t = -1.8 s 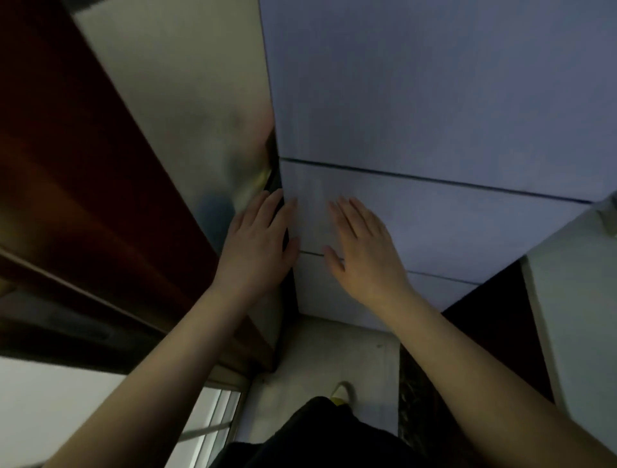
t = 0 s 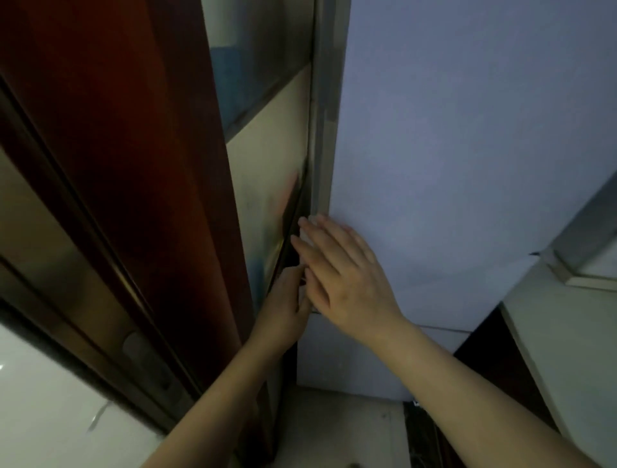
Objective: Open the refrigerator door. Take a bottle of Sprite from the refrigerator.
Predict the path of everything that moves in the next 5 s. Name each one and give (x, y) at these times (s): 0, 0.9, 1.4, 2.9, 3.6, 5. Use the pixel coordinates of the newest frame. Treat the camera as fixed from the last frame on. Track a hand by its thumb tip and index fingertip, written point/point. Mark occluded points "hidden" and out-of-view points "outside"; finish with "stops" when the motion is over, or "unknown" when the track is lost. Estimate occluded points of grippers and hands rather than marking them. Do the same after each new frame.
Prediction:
pale lavender upper refrigerator door: (458, 145) (556, 189) outside outside stops
left hand: (316, 281)/(307, 261) (421, 438)/(415, 377) outside/(600, 458) (423, 297)/(410, 240) (404, 161)/(400, 132) (427, 69)/(396, 63)
right hand: (310, 263)/(299, 232) outside/(550, 462) outside (449, 280)/(462, 235) (423, 164)/(431, 142) (439, 71)/(447, 88)

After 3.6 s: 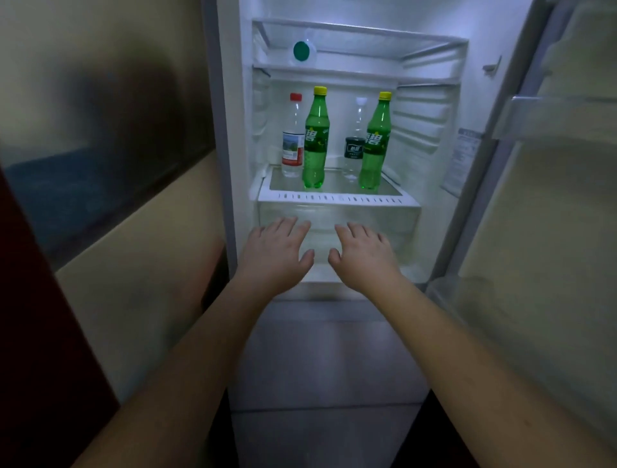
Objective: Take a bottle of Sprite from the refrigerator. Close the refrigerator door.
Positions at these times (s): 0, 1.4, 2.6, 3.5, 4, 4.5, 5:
green Sprite bottle: (315, 141) (317, 141) (318, 180) outside hidden hidden hidden
yellow bottle cap: (320, 91) (322, 91) (330, 101) hidden hidden hidden hidden
left hand: (312, 246)/(307, 215) (335, 148)/(308, 141) (343, 193)/(320, 183) outside unknown
right hand: (334, 247)/(339, 222) (342, 152)/(353, 166) (358, 197)/(369, 186) outside unknown

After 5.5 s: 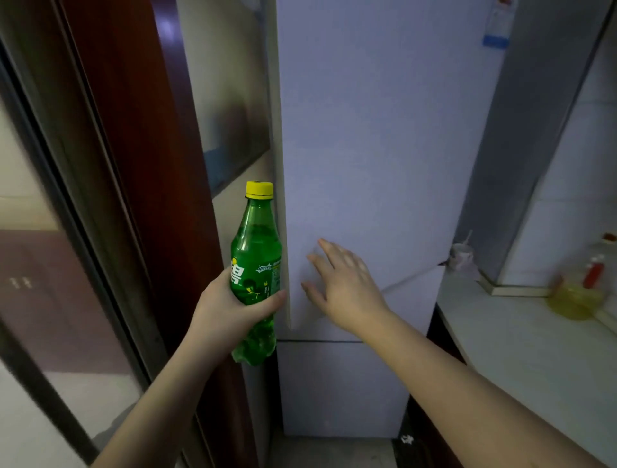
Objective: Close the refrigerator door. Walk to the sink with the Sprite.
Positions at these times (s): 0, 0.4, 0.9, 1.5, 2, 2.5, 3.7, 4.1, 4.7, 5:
pale lavender upper refrigerator door: (381, 140) (364, 128) (369, 128) (357, 143) (357, 143) (357, 143) hidden hidden hidden hidden
green Sprite bottle: (255, 275) (263, 245) (287, 222) (291, 220) (341, 246) (521, 303) hidden hidden hidden hidden
yellow bottle cap: (259, 190) (268, 178) (289, 166) (293, 164) (345, 190) (552, 229) hidden hidden hidden hidden
left hand: (287, 296)/(266, 283) (287, 258)/(270, 252) (309, 234)/(295, 225) (311, 235)/(303, 224) (363, 266)/(349, 257) (555, 348)/(531, 319) unknown
right hand: (306, 281)/(311, 256) (307, 241)/(316, 212) (327, 221)/(333, 197) (325, 224)/(333, 197) (375, 261)/(389, 237) (573, 352)/(607, 323) unknown

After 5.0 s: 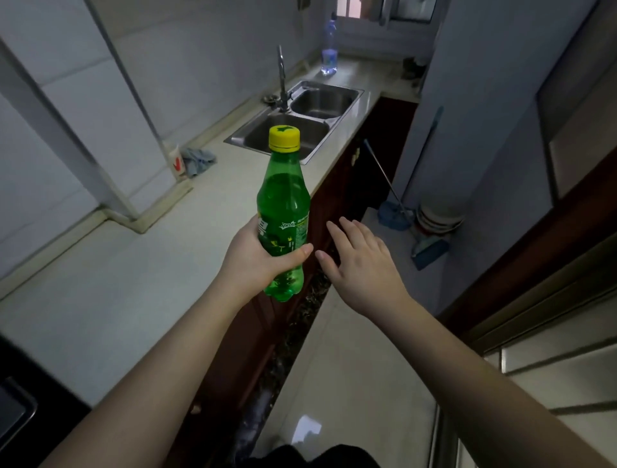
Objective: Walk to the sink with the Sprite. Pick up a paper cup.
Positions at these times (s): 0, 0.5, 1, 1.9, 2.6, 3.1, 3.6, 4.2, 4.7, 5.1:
green Sprite bottle: (283, 217) (241, 182) (215, 165) (166, 167) (157, 170) (156, 193) (139, 245) (157, 240) (165, 242) (163, 243)
white paper cup with red print: (174, 160) (174, 160) (174, 160) (174, 160) (173, 153) (191, 181) (185, 225) stops
yellow bottle cap: (284, 138) (232, 130) (199, 130) (137, 145) (126, 151) (122, 174) (102, 223) (136, 212) (166, 186) (162, 183)
left hand: (312, 247)/(293, 224) (265, 196)/(248, 187) (237, 166)/(220, 170) (190, 168)/(168, 165) (181, 168)/(157, 170) (183, 191)/(157, 193) (168, 241)/(139, 243) (183, 241)/(152, 238) (181, 251)/(154, 248) (183, 253)/(160, 248)
right hand: (319, 250)/(332, 222) (275, 198)/(283, 181) (241, 167)/(242, 154) (185, 156)/(175, 142) (183, 147)/(183, 149) (206, 179)/(208, 177) (195, 220)/(203, 223) (172, 199)/(168, 202) (145, 186)/(182, 190) (146, 190)/(173, 181)

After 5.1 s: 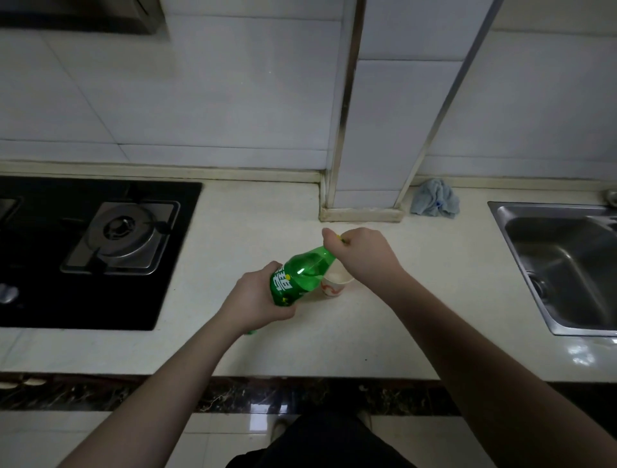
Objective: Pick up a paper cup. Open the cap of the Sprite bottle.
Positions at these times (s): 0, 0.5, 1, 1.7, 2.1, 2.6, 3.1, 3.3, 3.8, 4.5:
green Sprite bottle: (293, 280) (296, 287) (305, 280) (294, 287) (291, 283) (289, 277) (290, 278) (287, 282) stops
yellow bottle cap: (344, 240) (344, 255) (353, 244) (339, 248) (330, 240) (330, 230) (337, 232) (363, 213) (356, 258) (358, 256)
left hand: (294, 309)/(287, 281) (296, 319)/(300, 284) (305, 307)/(294, 277) (297, 316)/(299, 281) (298, 311)/(295, 278) (295, 306)/(293, 275) (294, 307)/(293, 278) (291, 310)/(289, 283) (280, 313)/(276, 289) (279, 309)/(273, 283)
right hand: (325, 231)/(356, 250) (328, 258)/(349, 259) (338, 232)/(370, 257) (339, 259)/(330, 240) (330, 232)/(323, 219) (331, 231)/(327, 228) (341, 236)/(329, 225) (363, 221)/(358, 206) (357, 263)/(350, 251) (360, 261)/(353, 250)

